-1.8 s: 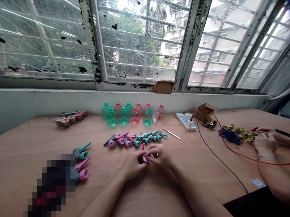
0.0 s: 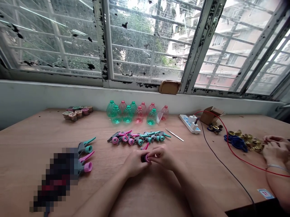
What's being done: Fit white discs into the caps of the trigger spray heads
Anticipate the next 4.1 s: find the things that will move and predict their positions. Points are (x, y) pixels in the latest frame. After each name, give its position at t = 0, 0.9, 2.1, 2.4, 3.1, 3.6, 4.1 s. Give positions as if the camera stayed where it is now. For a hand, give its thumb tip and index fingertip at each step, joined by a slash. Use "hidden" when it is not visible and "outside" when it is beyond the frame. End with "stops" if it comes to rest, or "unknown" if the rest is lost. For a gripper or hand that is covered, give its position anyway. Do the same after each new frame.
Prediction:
pink and grey trigger spray head: (145, 157) (145, 157) (139, 148) (141, 149) (138, 134) (133, 133) (133, 133)
left hand: (149, 162)/(154, 161) (149, 162)/(155, 158) (143, 150)/(144, 141) (143, 151)/(144, 145) (140, 137)/(146, 133) (103, 133)/(105, 129) (95, 137)/(95, 137)
right hand: (148, 159)/(147, 160) (149, 159)/(148, 159) (154, 148)/(153, 150) (159, 156)/(159, 152) (158, 155)/(157, 152) stops

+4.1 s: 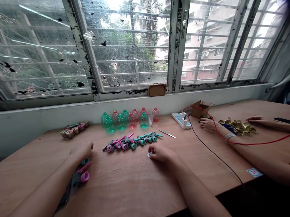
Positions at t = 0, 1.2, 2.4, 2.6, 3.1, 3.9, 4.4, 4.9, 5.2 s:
teal and grey trigger spray head: (83, 163) (133, 171) (135, 159) stops
small white disc: (149, 155) (144, 156) (139, 160) (138, 160) hidden hidden hidden hidden hidden
left hand: (90, 150)/(91, 151) (136, 183)/(138, 174) (141, 166)/(144, 158) (141, 165)/(144, 157) (141, 166)/(144, 161) stops
right hand: (151, 157)/(149, 154) (146, 157)/(144, 156) (138, 160)/(140, 159) (138, 160)/(138, 160) (140, 162)/(140, 162) (140, 163)/(140, 165) (142, 162)/(141, 163) stops

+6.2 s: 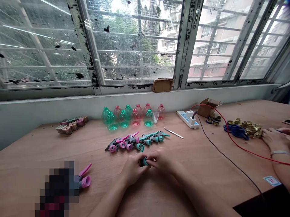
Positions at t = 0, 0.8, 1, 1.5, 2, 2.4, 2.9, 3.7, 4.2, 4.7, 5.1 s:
teal and grey trigger spray head: (143, 161) (144, 160) (139, 156) (114, 143) (111, 142) stops
pink and grey trigger spray head: (82, 180) (82, 180) (82, 180) (82, 180) (82, 180) (87, 186) (97, 197) (147, 174) (149, 161) stops
small white disc: hidden (147, 160) (141, 156) hidden hidden hidden hidden hidden hidden hidden hidden
small white disc: hidden (158, 157) (158, 156) (157, 156) (158, 156) (158, 156) (158, 156) (158, 156) (156, 155) (149, 160) (149, 161)
left hand: (148, 166)/(151, 161) (147, 166)/(150, 160) (140, 159)/(145, 152) (112, 147)/(116, 139) (113, 148)/(112, 142) (106, 167)/(107, 163) (121, 167)/(126, 161) (141, 181)/(153, 178) (150, 166)/(153, 160) (151, 165)/(153, 161) (151, 165)/(155, 158)
right hand: (148, 162)/(146, 165) (159, 157)/(157, 156) (159, 158)/(158, 156) (159, 158)/(157, 156) (159, 158)/(157, 156) (161, 158)/(157, 156) (161, 157)/(157, 155) (160, 157)/(158, 156) (157, 155)/(155, 154) (148, 160)/(147, 158) (149, 159)/(147, 159)

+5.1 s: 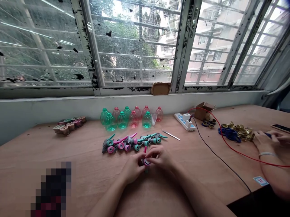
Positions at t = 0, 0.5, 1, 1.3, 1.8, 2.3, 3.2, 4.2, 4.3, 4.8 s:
pink and grey trigger spray head: (145, 161) (145, 161) (145, 160) (145, 160) (145, 160) (145, 160) (148, 142) (144, 140) stops
left hand: (149, 166)/(153, 158) (148, 165)/(153, 159) (148, 164)/(152, 160) (148, 164)/(153, 158) (148, 164)/(153, 157) (147, 164)/(153, 159) (145, 162)/(147, 164) (142, 164)/(143, 164) (142, 163)/(143, 163) (143, 161)/(144, 162)
right hand: (147, 160)/(146, 159) (147, 161)/(147, 161) (147, 161)/(147, 162) (148, 161)/(146, 162) (148, 160)/(147, 162) (148, 161)/(148, 162) (151, 144)/(151, 140) (150, 157)/(150, 158) (150, 156)/(151, 157) (152, 154)/(153, 156)

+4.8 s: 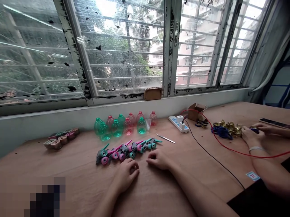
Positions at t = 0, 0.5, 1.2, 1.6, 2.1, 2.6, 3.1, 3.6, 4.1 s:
teal and grey trigger spray head: (153, 144) (153, 144) (153, 144) (153, 144) (153, 144) (153, 144) (153, 145) (156, 145) (160, 144)
right hand: (147, 161)/(148, 164) (147, 161)/(148, 163) (148, 161)/(149, 163) (148, 161)/(149, 163) (148, 161)/(149, 163) (148, 161)/(149, 164) (153, 150)/(154, 150) (156, 150)/(156, 146) (159, 147)/(160, 144)

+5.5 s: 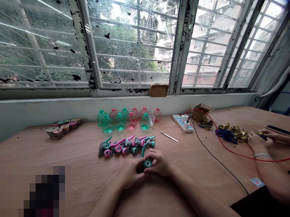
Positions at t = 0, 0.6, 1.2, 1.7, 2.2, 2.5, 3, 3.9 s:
teal and grey trigger spray head: (146, 163) (144, 167) (144, 167) (145, 167) (146, 170) (146, 169) stops
metal tweezers: (169, 136) (168, 136) (168, 140) (168, 137) (159, 143) (156, 145) (155, 160) (154, 164)
right hand: (144, 172)/(145, 162) (168, 140)/(169, 134) (168, 140)/(168, 141) (170, 138)/(168, 139) (158, 145)/(154, 144) (157, 147)/(153, 145) (155, 161)/(153, 164) (158, 166)/(160, 171)

